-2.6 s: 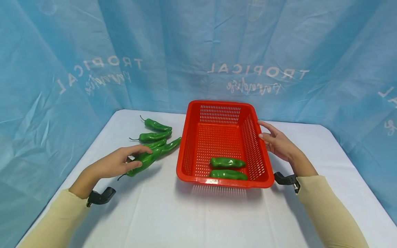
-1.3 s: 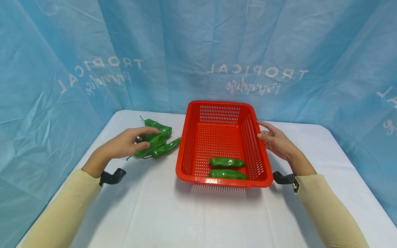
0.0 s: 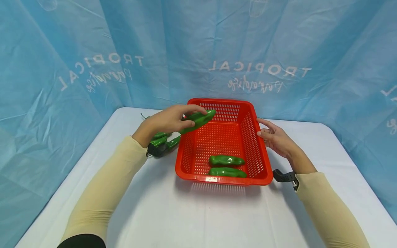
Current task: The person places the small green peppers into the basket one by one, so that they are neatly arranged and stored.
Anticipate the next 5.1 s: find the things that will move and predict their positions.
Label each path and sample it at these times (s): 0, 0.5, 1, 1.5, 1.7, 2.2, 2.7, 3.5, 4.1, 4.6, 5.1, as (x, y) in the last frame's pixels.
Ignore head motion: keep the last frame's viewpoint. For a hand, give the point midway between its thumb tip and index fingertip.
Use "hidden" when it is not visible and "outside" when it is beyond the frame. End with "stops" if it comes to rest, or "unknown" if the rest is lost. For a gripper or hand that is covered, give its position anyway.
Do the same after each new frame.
green pepper: (198, 121) (210, 121) (215, 125) (225, 128) (225, 129) (228, 134) (227, 139) (226, 149) stops
left hand: (202, 120) (215, 118) (222, 122) (230, 126) (231, 127) (234, 131) (233, 137) (232, 146) (233, 150) (233, 150) (235, 143)

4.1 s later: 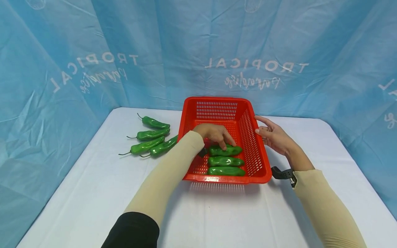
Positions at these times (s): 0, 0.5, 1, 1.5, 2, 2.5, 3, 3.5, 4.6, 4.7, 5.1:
green pepper: (164, 147) (164, 147) (164, 147) (164, 147) (164, 147) (164, 147) (164, 148) (162, 151) (162, 159) stops
left hand: (231, 148) (231, 149) (233, 141) (231, 128) (194, 128) (168, 137) (168, 146) (165, 150) (167, 155) (167, 155) (163, 156)

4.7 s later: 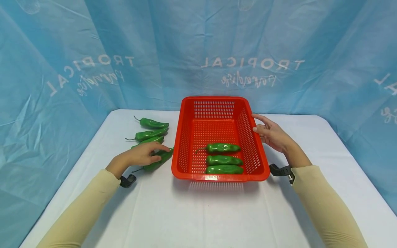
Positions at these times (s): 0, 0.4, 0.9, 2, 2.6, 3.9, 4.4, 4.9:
green pepper: (159, 158) (157, 158) (156, 157) (154, 145) (157, 127) (202, 119) (210, 121) (218, 125)
left hand: (165, 155) (162, 156) (161, 156) (157, 142) (160, 124) (206, 117) (215, 119) (222, 123)

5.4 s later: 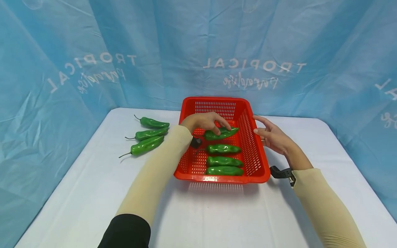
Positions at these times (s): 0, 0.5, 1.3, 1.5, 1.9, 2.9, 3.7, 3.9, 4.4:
green pepper: (221, 134) (223, 139) (222, 143) (223, 143) (225, 144) (223, 141) stops
left hand: (226, 133) (227, 137) (227, 142) (227, 141) (229, 141) (222, 121) (175, 131) (162, 136) (148, 140)

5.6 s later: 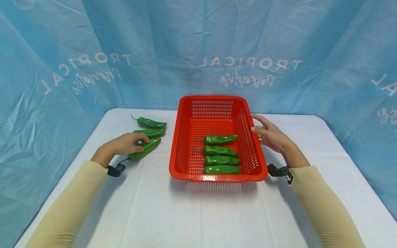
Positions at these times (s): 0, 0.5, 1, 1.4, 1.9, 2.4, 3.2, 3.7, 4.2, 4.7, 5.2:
green pepper: (145, 149) (146, 153) (145, 152) (147, 153) (147, 153) (140, 140) (161, 117) (192, 110) (201, 112) (206, 116) (212, 121)
left hand: (148, 147) (150, 148) (150, 149) (151, 150) (151, 151) (143, 139) (164, 114) (195, 108) (204, 110) (209, 114) (216, 119)

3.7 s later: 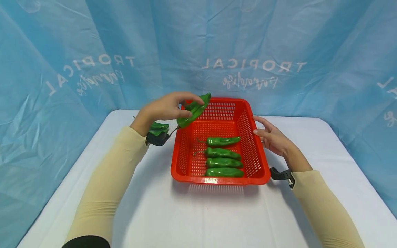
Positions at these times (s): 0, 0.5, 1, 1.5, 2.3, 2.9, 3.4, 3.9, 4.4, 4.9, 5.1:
green pepper: (195, 112) (204, 114) (209, 118) (215, 123) (218, 130) (219, 135) (220, 136) (222, 137) (221, 136) (219, 133) (219, 133)
left hand: (198, 110) (207, 112) (211, 116) (218, 120) (221, 128) (221, 132) (222, 135) (223, 135) (225, 132) (222, 122) (215, 120)

